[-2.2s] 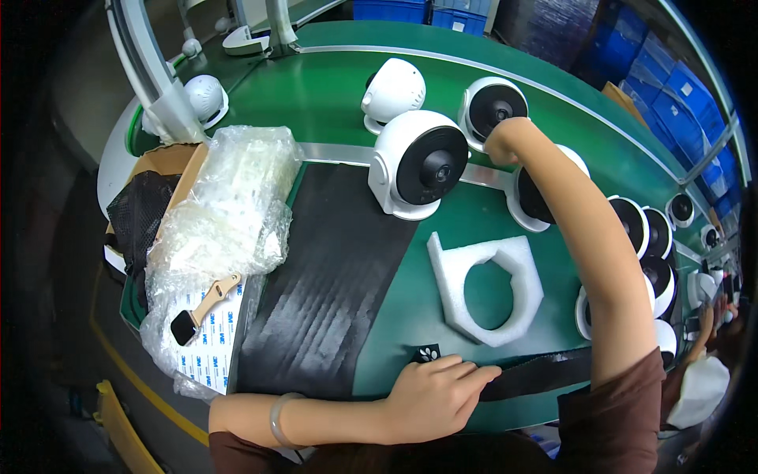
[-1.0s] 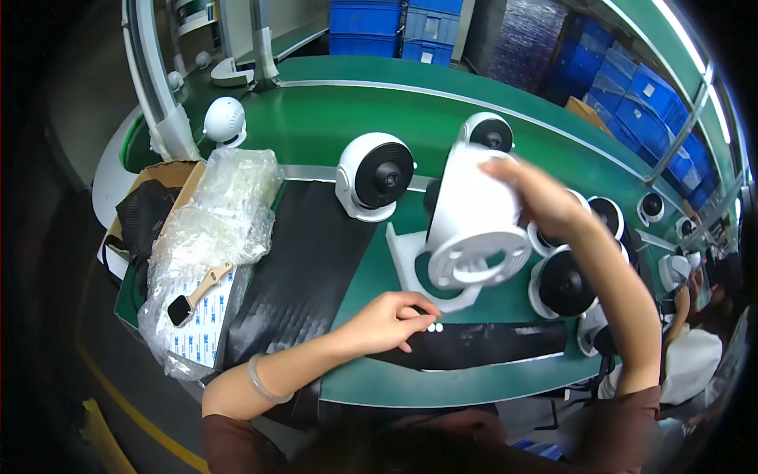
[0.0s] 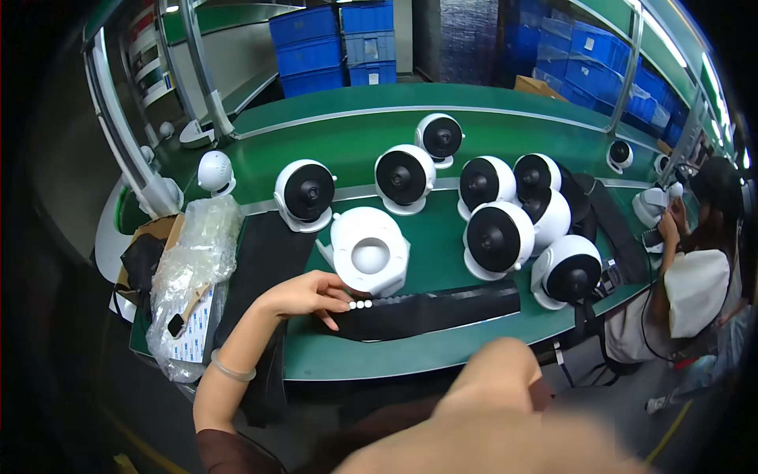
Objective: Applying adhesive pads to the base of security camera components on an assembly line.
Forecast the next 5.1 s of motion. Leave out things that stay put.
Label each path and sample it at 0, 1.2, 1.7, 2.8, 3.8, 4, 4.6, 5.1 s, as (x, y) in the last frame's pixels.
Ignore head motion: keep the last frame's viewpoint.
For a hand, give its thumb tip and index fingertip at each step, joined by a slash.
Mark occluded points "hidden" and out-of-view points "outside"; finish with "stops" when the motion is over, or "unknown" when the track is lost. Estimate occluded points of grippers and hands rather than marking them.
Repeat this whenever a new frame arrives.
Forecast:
black adhesive pad strip: (424, 313) (409, 342) (398, 332) (394, 324) (399, 316) (399, 317) (401, 321) (392, 330)
left hand: (348, 307)/(359, 299) (384, 335)/(382, 329) (377, 327)/(380, 327) (366, 321)/(368, 319) (367, 318)/(371, 311) unknown
right hand: outside (403, 326)/(403, 318) (399, 325)/(391, 313) (419, 257)/(418, 255) (400, 234)/(404, 233) (401, 235)/(406, 232) (401, 227)/(400, 221) (398, 323)/(392, 309)

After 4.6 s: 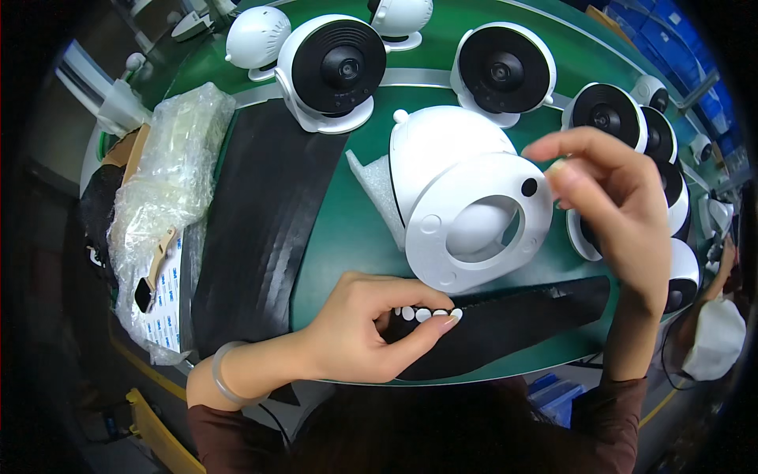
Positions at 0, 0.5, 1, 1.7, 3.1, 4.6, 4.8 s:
black adhesive pad strip: (495, 327) (481, 345) (479, 344) (482, 338) (478, 316) (470, 347) (468, 349)
left hand: (436, 319)/(446, 308) (446, 335)/(457, 320) (448, 329)/(457, 316) (444, 329)/(453, 321) (437, 307)/(435, 284) (444, 336)/(451, 323) (444, 337)/(449, 325)
right hand: (550, 176)/(535, 157) (489, 329)/(491, 312) (486, 328)/(493, 315) (480, 328)/(486, 317) (543, 234)/(561, 213) (485, 327)/(489, 317) (486, 330)/(491, 321)

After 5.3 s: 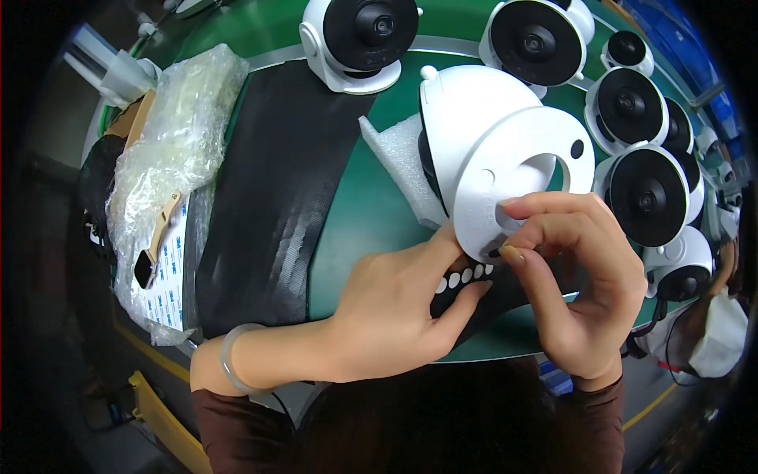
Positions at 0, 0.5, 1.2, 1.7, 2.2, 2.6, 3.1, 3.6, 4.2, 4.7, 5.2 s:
white dome camera with black face: (502, 160) (503, 159) (493, 166) (493, 166) (493, 166) (492, 159) (493, 158) (511, 166) (548, 127) outside outside
black adhesive pad strip: (497, 296) (498, 297) (502, 314) (504, 321) (502, 317) (510, 289) (506, 293) (517, 292) (520, 288) (537, 270) (532, 266)
left hand: (472, 292)/(472, 244) (474, 292)/(470, 241) (479, 302)/(487, 286) (472, 305)/(478, 294) (471, 302)/(477, 290) (464, 285)/(448, 220) (466, 286)/(458, 212) (465, 284)/(457, 220) (473, 283)/(455, 191) (482, 304)/(463, 280) (480, 300)/(462, 280)
right hand: (528, 254)/(527, 252) (524, 250)/(522, 247) (525, 294)/(529, 276) (514, 302)/(518, 291) (518, 295)/(524, 287) (543, 203)/(551, 197) (522, 192)/(525, 182) (517, 128)/(522, 109) (529, 77)/(532, 74) outside (452, 21)/(446, 23)

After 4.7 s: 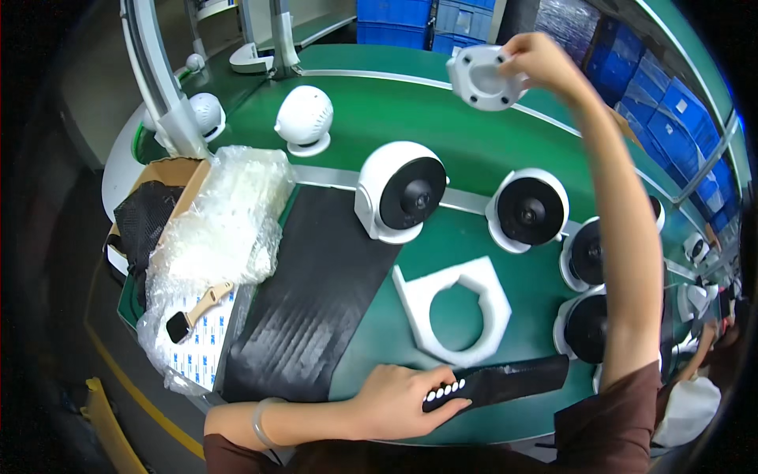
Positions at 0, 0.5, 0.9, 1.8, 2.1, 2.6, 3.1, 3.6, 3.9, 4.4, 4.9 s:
white dome camera with black face: (487, 78) (456, 125) (479, 144) (524, 139) stops
white dome camera with black face: (304, 118) (304, 118) (304, 118) (379, 119) (422, 82) (477, 297) (466, 319) (467, 303) stops
black adhesive pad strip: (500, 383) (497, 380) (493, 384) (480, 392) (485, 385) (487, 391) (486, 394) (482, 397) (475, 413) (466, 412) (462, 420)
left hand: (459, 404)/(446, 387) (457, 401)/(445, 387) (457, 402)/(445, 389) (456, 406)/(446, 394) (452, 396)/(445, 381) (455, 396)/(455, 382) (454, 397)/(454, 383) (449, 402)/(451, 388) (445, 409)/(449, 401) (443, 400)/(459, 388) (443, 407)/(443, 405)
right hand: (502, 71)/(500, 58) (467, 165)/(461, 166) (465, 127)/(479, 114) (361, 147)/(373, 89) (412, 88)/(452, 44) (500, 208)/(471, 227) (480, 363)/(488, 259) (502, 350)/(534, 277) (488, 406)/(487, 391) (474, 403)/(478, 387) (474, 405)/(478, 397)

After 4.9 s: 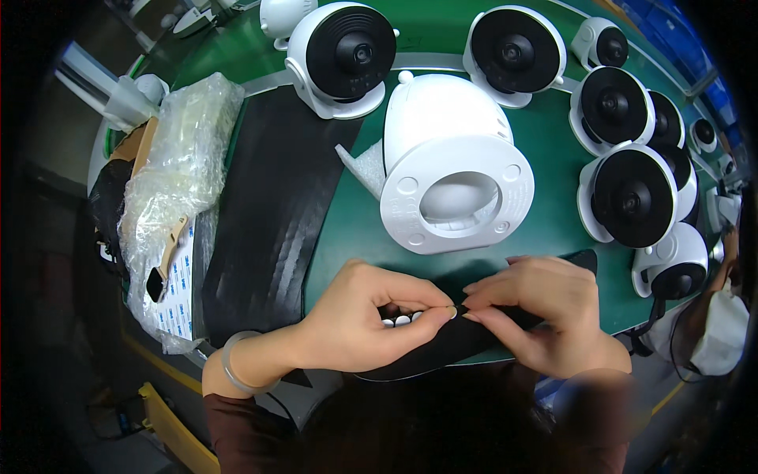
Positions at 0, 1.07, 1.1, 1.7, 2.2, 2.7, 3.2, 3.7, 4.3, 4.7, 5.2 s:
white dome camera with black face: (454, 164) (473, 162) (468, 163) (476, 164) (474, 165) (459, 178) stops
black adhesive pad strip: (468, 337) (436, 317) (436, 317) (436, 317) (436, 317) (473, 308) (473, 327) (471, 326) (469, 327) (479, 289) (475, 291)
left hand: (441, 318)/(443, 315) (433, 267)/(450, 242) (434, 267)/(451, 245) (444, 274)/(463, 258) (441, 276)/(458, 263) (445, 340)/(425, 307) (453, 323)/(464, 301) (441, 323)/(453, 308) (441, 316)/(450, 303) (428, 301)/(399, 222) (428, 305)/(404, 220)
right hand: (483, 313)/(487, 301) (491, 255)/(491, 249) (490, 254)/(490, 248) (489, 259)/(488, 253) (489, 251)/(501, 247) (500, 306)/(500, 275) (491, 307)/(494, 296) (489, 312)/(495, 303) (491, 306)/(497, 298) (536, 243)/(540, 231) (524, 239)/(530, 227)

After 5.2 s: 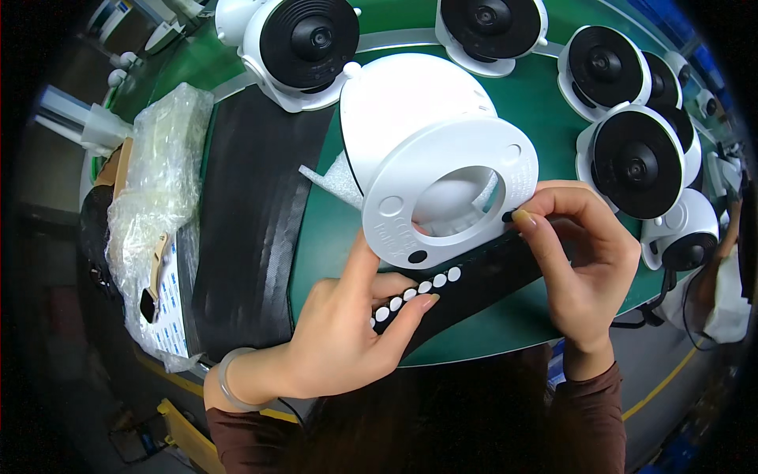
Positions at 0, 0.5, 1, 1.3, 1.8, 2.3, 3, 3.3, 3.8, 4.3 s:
black adhesive pad strip: (471, 282) (477, 288) (457, 330) (454, 333) (457, 315) (476, 284) (472, 283) (481, 298) (463, 322) (448, 339)
left hand: (421, 301)/(385, 210) (421, 306)/(411, 256) (428, 307)/(435, 298) (432, 308)/(440, 302) (424, 299)/(422, 290) (417, 295)/(397, 213) (415, 295)/(398, 216) (423, 309)/(428, 277) (438, 325)/(438, 307) (432, 324)/(428, 323)
right hand: (522, 219)/(527, 205) (548, 229)/(548, 212) (482, 297)/(480, 281) (480, 303)/(479, 292) (520, 272)/(521, 265) (537, 162)/(541, 155) (529, 150)/(551, 122) (574, 219)/(574, 172) (483, 316)/(476, 296) (480, 310)/(478, 292)

